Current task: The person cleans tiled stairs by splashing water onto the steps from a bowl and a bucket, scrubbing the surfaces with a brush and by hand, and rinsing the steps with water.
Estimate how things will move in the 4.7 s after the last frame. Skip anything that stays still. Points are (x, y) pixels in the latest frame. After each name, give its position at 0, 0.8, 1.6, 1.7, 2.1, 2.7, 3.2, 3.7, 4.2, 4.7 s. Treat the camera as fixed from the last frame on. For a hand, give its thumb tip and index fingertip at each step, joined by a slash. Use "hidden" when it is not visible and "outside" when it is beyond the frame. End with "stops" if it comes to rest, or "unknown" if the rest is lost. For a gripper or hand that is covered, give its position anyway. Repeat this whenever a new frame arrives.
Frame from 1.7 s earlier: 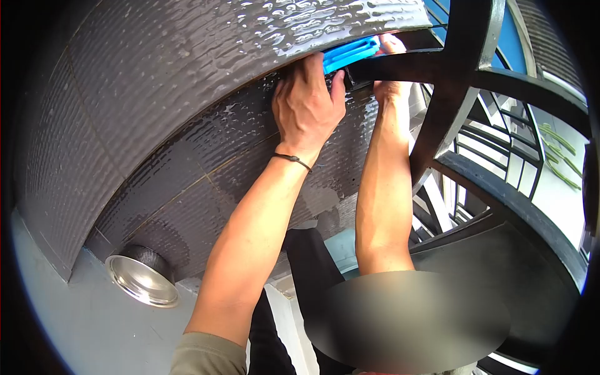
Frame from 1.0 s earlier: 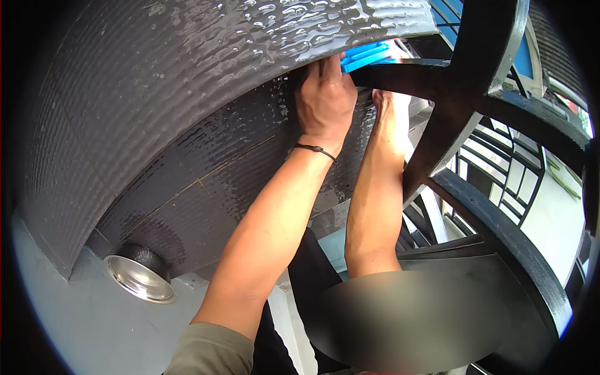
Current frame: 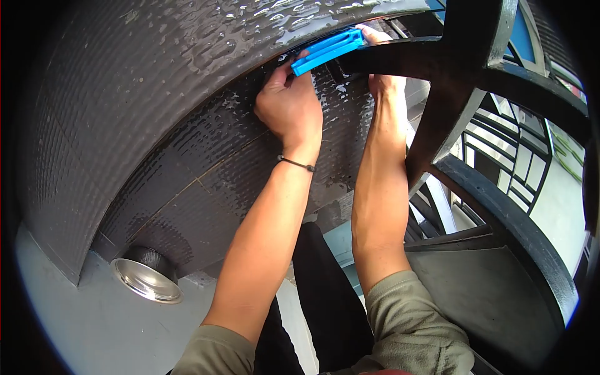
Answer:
blue scrub brush: (328, 52) (324, 50) (365, 37) (344, 43) (287, 85) (252, 96) (238, 155) stops
left hand: (300, 56)/(301, 62) (300, 58)/(294, 63) (335, 41)/(329, 49) (318, 50)/(308, 61) (264, 106)/(258, 104) (218, 231)/(184, 218) (157, 297)/(159, 295) (161, 297)/(167, 289) (208, 254)/(215, 251) (221, 234)/(221, 243)
right hand: (373, 31)/(374, 26) (366, 27)/(363, 22) (395, 41)/(392, 39) (385, 34)/(382, 29) (382, 77)/(382, 77) (216, 127)/(244, 94) (145, 289)/(153, 277) (152, 299)/(140, 285) (136, 268)/(119, 277) (127, 282)/(131, 267)

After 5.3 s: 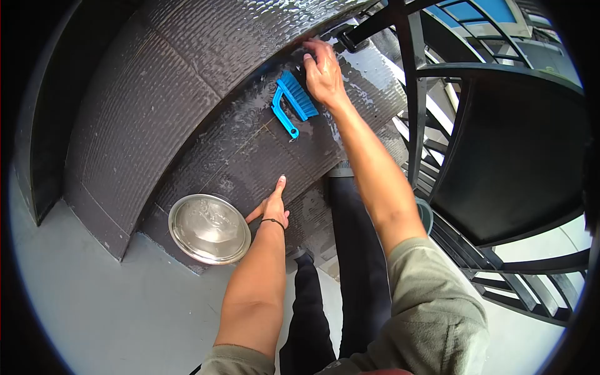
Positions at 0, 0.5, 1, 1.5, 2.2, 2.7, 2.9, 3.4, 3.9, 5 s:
blue scrub brush: (293, 102) (293, 102) (293, 102) (314, 101) (242, 161) (250, 230) (291, 215) (314, 189) stops
stainless steel bowl: (209, 229) (209, 229) (209, 229) (209, 229) (232, 241) (257, 271) (256, 260) (256, 244) (248, 256) (248, 256)
left hand: (284, 178)/(251, 220) (284, 177)/(251, 221) (284, 178)/(250, 221) (303, 215)/(267, 207) (234, 269)/(236, 266) (256, 290)/(259, 290) (253, 278)/(257, 279) (252, 264)/(251, 263) (203, 266)/(188, 273) (316, 126)/(278, 107)
right hand: (307, 55)/(306, 44) (366, 72)/(382, 56) (300, 92)/(310, 69) (297, 138)/(299, 122) (212, 222)/(228, 213) (218, 278)/(225, 269) (258, 256)/(256, 250) (245, 246)/(244, 255) (245, 257)/(249, 254) (287, 300)/(278, 288)

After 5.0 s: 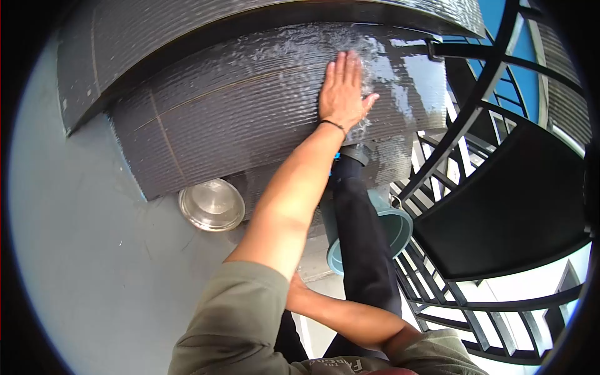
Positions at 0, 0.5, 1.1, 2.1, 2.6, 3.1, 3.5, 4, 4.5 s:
left hand: (380, 94)/(357, 57) (160, 139)/(133, 136) (428, 109)/(422, 78) (139, 116)/(116, 126) (386, 40)/(354, 22) (450, 98)/(448, 71) (458, 118)/(459, 108) (446, 93)/(437, 66) (428, 76)/(423, 49)
right hand: (253, 272)/(247, 253) (258, 291)/(264, 271) (289, 286)/(278, 264) (258, 307)/(256, 279) (255, 294)/(244, 271) (279, 285)/(257, 266) (288, 270)/(263, 255) (319, 237)/(289, 231) (297, 230)/(268, 227)

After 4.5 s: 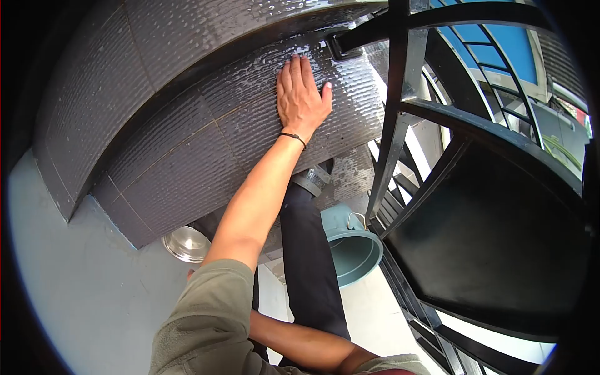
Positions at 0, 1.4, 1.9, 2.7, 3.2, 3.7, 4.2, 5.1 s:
teal plastic bucket: (350, 249) (350, 249) (339, 247) (333, 251) (346, 283) (340, 265) (335, 256) (328, 276)
left hand: (330, 85)/(308, 57) (192, 215)/(152, 193) (192, 218)/(151, 195) (314, 258)/(306, 253) (330, 285)/(324, 284) (324, 269)/(319, 266) (315, 271)/(306, 260) (242, 245)/(229, 241)
right hand: (211, 276)/(190, 275) (249, 340)/(266, 329) (336, 277)/(343, 284) (352, 279)/(356, 274) (361, 300)/(363, 295) (353, 281)/(354, 279) (347, 278)/(359, 279) (188, 256)/(186, 247)

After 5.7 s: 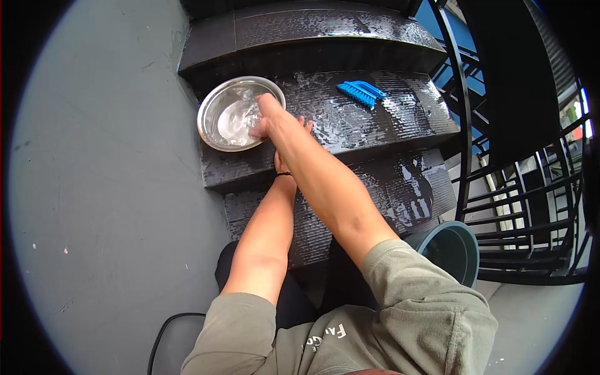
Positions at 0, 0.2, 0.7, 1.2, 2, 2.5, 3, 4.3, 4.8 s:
left hand: (322, 150)/(308, 123) (323, 149)/(307, 122) (322, 146)/(308, 121) (322, 144)/(310, 121) (321, 145)/(312, 122) (321, 144)/(312, 121) (316, 143)/(302, 124) (318, 141)/(310, 122) (300, 136)/(293, 124)
right hand: (256, 97)/(260, 109) (281, 79)/(265, 77) (263, 92)/(250, 96) (257, 98)/(245, 108) (296, 62)/(273, 58) (300, 71)/(283, 59) (304, 65)/(282, 56) (268, 83)/(251, 93) (289, 67)/(269, 55)

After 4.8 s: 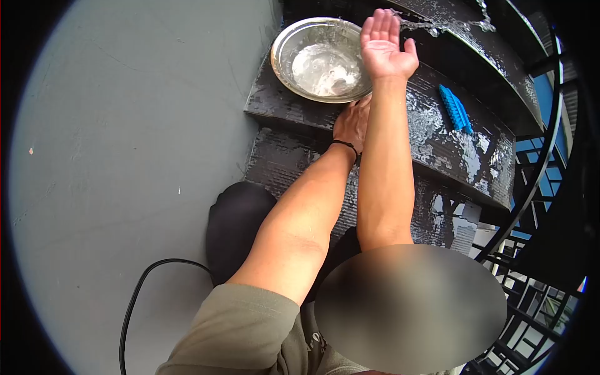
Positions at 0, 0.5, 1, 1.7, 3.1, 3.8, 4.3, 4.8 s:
blue scrub brush: (456, 110) (456, 110) (450, 103) (451, 105) (360, 81) (431, 92) (503, 194) (497, 180)
stainless steel bowl: (323, 60) (323, 60) (323, 60) (315, 83) (312, 191) stops
left hand: (380, 116)/(379, 99) (383, 117)/(385, 96) (384, 143)/(376, 113) (295, 112)/(297, 110) (308, 222)/(295, 226) (309, 205)/(275, 174) (392, 109)/(371, 75) (388, 112)/(376, 82)
right hand: (410, 39)/(397, 14) (407, 49)/(389, 23) (465, 96)/(477, 106) (456, 107)/(473, 117) (355, 89)/(370, 81) (421, 94)/(434, 90) (499, 195)/(506, 203) (498, 191)/(503, 193)

